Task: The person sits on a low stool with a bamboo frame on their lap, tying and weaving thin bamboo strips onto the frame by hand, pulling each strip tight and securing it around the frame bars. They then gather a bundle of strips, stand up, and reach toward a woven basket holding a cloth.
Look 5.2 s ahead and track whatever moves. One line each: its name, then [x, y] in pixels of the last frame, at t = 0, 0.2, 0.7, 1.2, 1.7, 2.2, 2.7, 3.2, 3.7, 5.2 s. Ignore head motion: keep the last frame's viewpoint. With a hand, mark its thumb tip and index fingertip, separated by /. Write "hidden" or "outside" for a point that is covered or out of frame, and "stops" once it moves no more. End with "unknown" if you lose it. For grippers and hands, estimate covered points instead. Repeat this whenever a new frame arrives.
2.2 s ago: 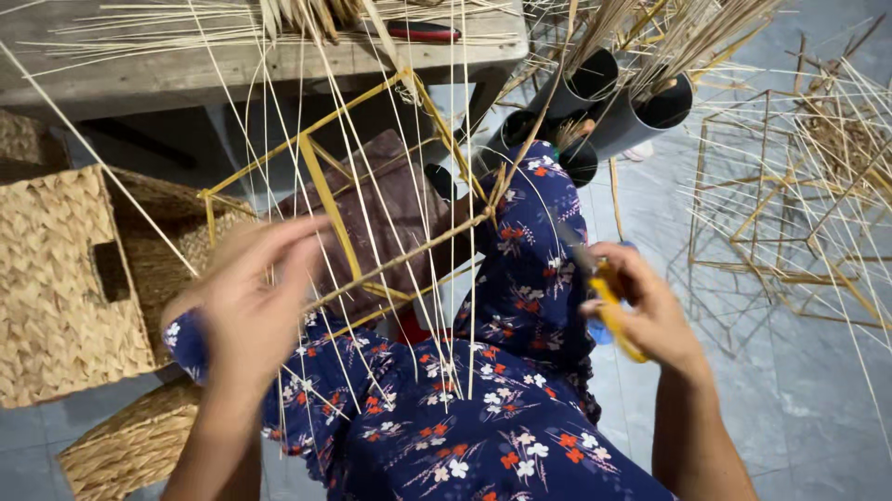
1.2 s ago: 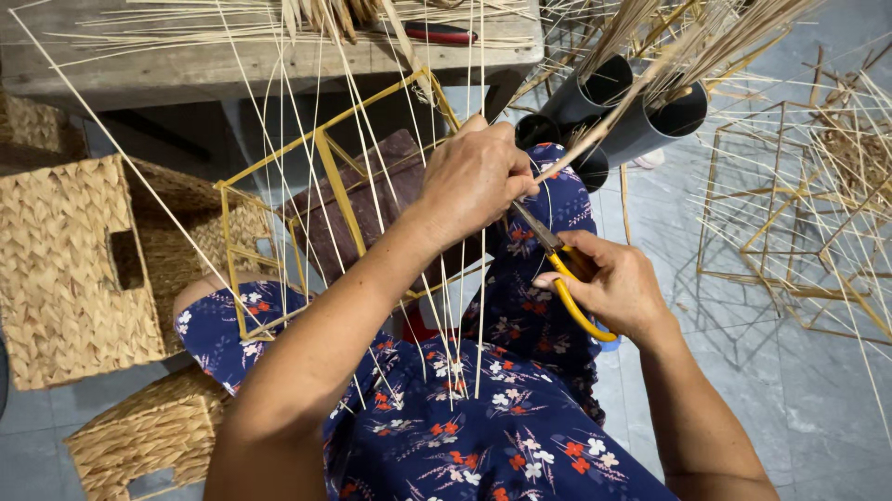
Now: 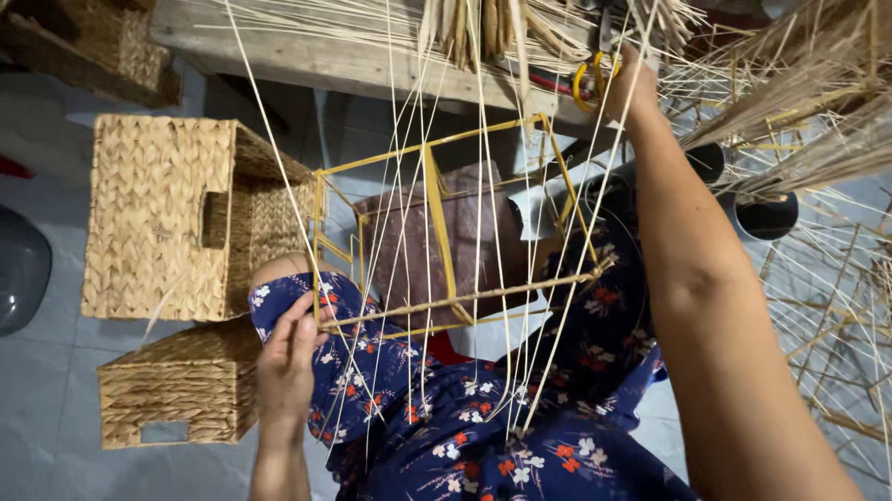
yellow-handled scissors: [596, 70] [594, 76] [608, 87] stops
yellow basket frame with thin strips: [446, 230] [445, 230] [435, 233] [498, 181] [738, 264] outside outside outside outside outside
left hand: [310, 318]/[314, 296] [319, 312]/[329, 300] [310, 330]/[320, 319] [351, 272]/[354, 246] [524, 255]/[547, 218] [556, 316]/[572, 309] [529, 288]/[541, 282] [501, 279]/[509, 272] [508, 350]/[523, 333] [311, 478]/[300, 476]
right hand: [598, 68]/[612, 21] [601, 66]/[602, 38] [598, 260]/[595, 239] [648, 344]/[632, 332] outside/[867, 473] outside outside outside [847, 396]/[864, 391] [675, 218]/[664, 208]

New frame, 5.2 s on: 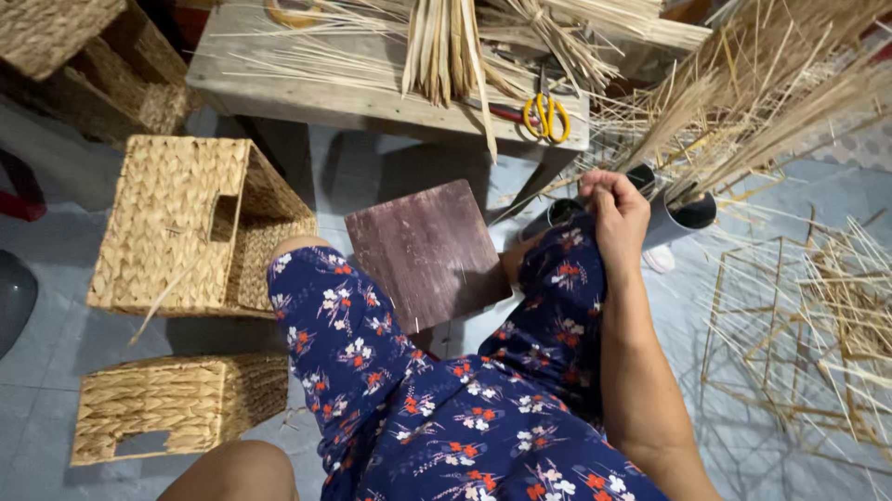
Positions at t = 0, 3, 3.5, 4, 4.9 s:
right hand: [598, 187]/[588, 179] [554, 238]/[577, 224] [551, 228]/[569, 205] [550, 230]/[557, 221] [514, 204]/[510, 193]

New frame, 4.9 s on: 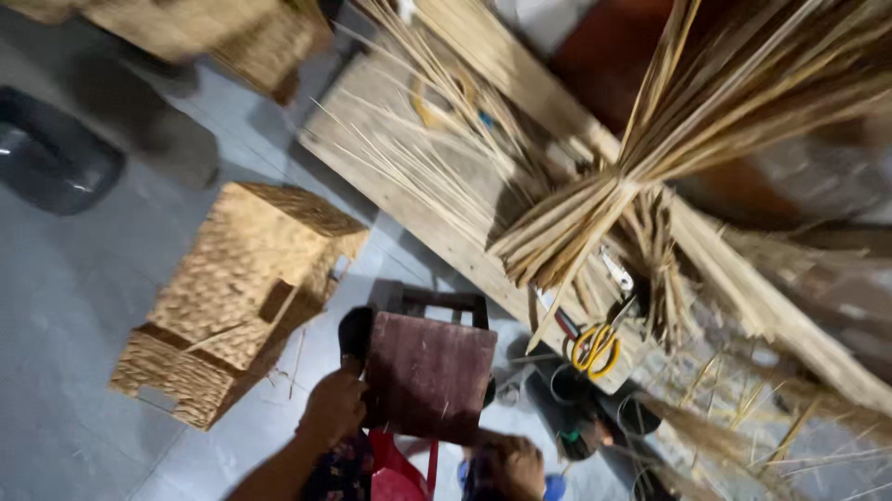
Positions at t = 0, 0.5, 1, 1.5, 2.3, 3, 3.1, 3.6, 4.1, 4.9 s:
left hand: [371, 396]/[368, 388] [484, 466]/[484, 446] [362, 459]/[356, 429] [377, 494]/[387, 447] outside outside outside outside outside outside
right hand: [479, 439]/[487, 416] [503, 478]/[500, 456] outside [495, 497]/[488, 468] outside outside outside outside outside outside

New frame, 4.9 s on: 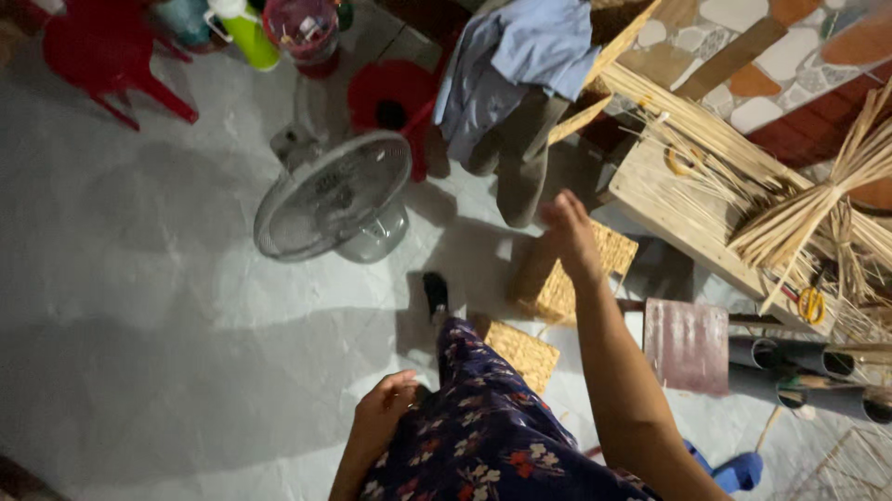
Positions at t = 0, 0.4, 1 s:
left hand: [404, 388]/[405, 373] [381, 257]/[382, 248] [392, 212]/[388, 211]
right hand: [560, 183]/[555, 174] outside/[594, 0] [522, 5]/[584, 26]

